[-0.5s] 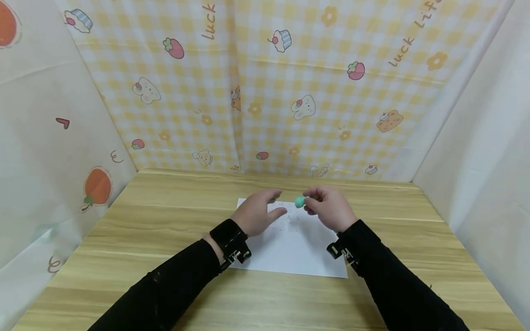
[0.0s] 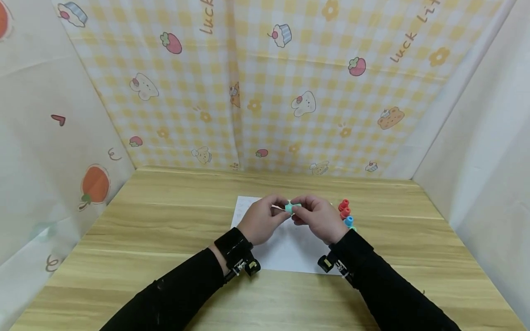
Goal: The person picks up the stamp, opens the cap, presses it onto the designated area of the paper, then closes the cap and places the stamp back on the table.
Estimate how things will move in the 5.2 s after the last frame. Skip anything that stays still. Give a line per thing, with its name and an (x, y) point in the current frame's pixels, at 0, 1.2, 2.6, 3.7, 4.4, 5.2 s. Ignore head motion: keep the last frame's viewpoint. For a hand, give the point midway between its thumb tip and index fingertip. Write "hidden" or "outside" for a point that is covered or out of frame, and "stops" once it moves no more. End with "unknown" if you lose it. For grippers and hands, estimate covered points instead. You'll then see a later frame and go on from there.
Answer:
mint green stamp: (291, 208) (287, 216) (304, 199) stops
mint green stamp cap: (287, 208) (282, 215) (271, 209) stops
left hand: (288, 210) (283, 218) (272, 213) stops
right hand: (289, 208) (284, 216) (301, 199) stops

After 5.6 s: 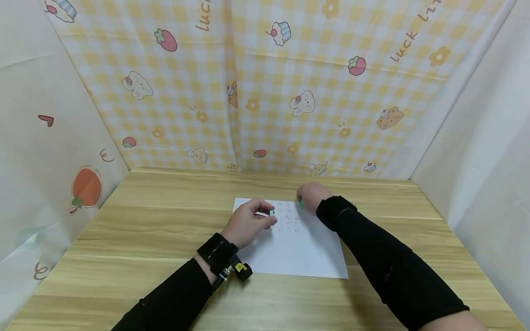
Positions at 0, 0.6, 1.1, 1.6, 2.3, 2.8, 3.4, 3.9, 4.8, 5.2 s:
mint green stamp: (301, 203) (304, 201) (304, 198) (286, 214) (284, 216) (284, 217) (289, 208) (303, 191) (295, 195) (294, 194)
mint green stamp cap: (272, 213) (272, 213) (273, 212) (277, 214) (279, 216) (279, 217) (286, 210) hidden hidden hidden
right hand: (299, 203) (301, 201) (302, 202) (285, 218) (282, 220) (282, 221) (286, 210) (301, 190) (292, 192) (290, 192)

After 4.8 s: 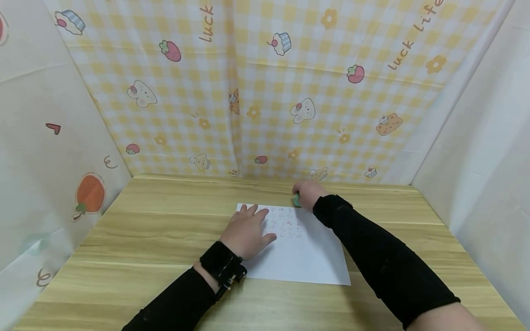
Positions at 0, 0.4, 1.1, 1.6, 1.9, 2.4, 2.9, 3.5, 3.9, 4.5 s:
mint green stamp: (352, 241) (352, 241) (352, 241) (352, 241) (352, 241) (352, 241) (350, 244) (309, 232) (291, 227) (287, 225)
mint green stamp cap: hidden hidden hidden hidden hidden hidden hidden (307, 235) (286, 229) (283, 225)
right hand: (293, 197) (292, 197) (330, 193) (345, 204) (349, 213) (352, 235) (348, 242) (310, 234) (292, 229) (284, 227)

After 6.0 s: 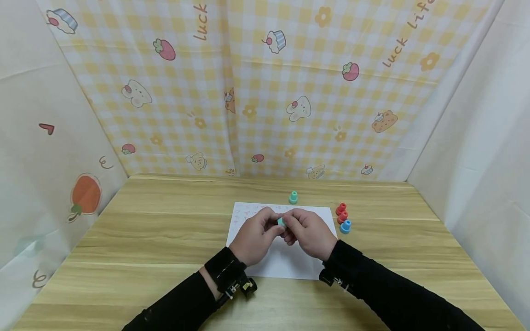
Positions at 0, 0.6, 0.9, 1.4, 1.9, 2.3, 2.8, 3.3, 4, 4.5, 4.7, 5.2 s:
mint green stamp: (282, 222) (284, 219) (292, 213) (302, 206) (306, 205) hidden hidden hidden hidden hidden hidden hidden
right hand: (278, 225) (281, 219) (289, 213) (299, 204) (302, 203) (299, 207) (299, 209) stops

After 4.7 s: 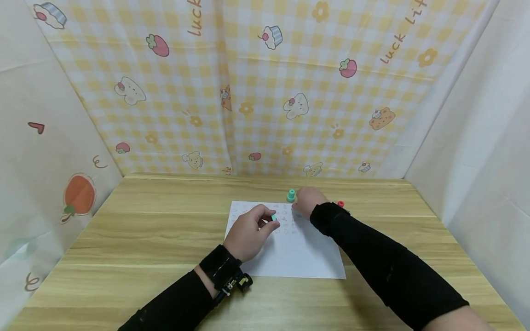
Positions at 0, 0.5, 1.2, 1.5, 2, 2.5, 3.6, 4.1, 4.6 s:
mint green stamp: hidden hidden hidden hidden (302, 195) (290, 211) (282, 223) (282, 223) (300, 199)
mint green stamp cap: (274, 217) (274, 217) (274, 218) (274, 218) (274, 220) (274, 219) (277, 223) (277, 223) (297, 202)
right hand: (294, 208) (294, 209) (293, 209) (293, 210) (299, 194) (289, 214) (281, 225) (280, 226) (296, 199)

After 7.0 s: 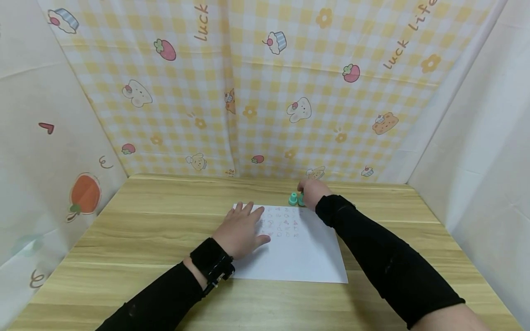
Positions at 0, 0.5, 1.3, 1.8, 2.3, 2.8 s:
right hand: (300, 194) (300, 194) (333, 196) (343, 204) stops

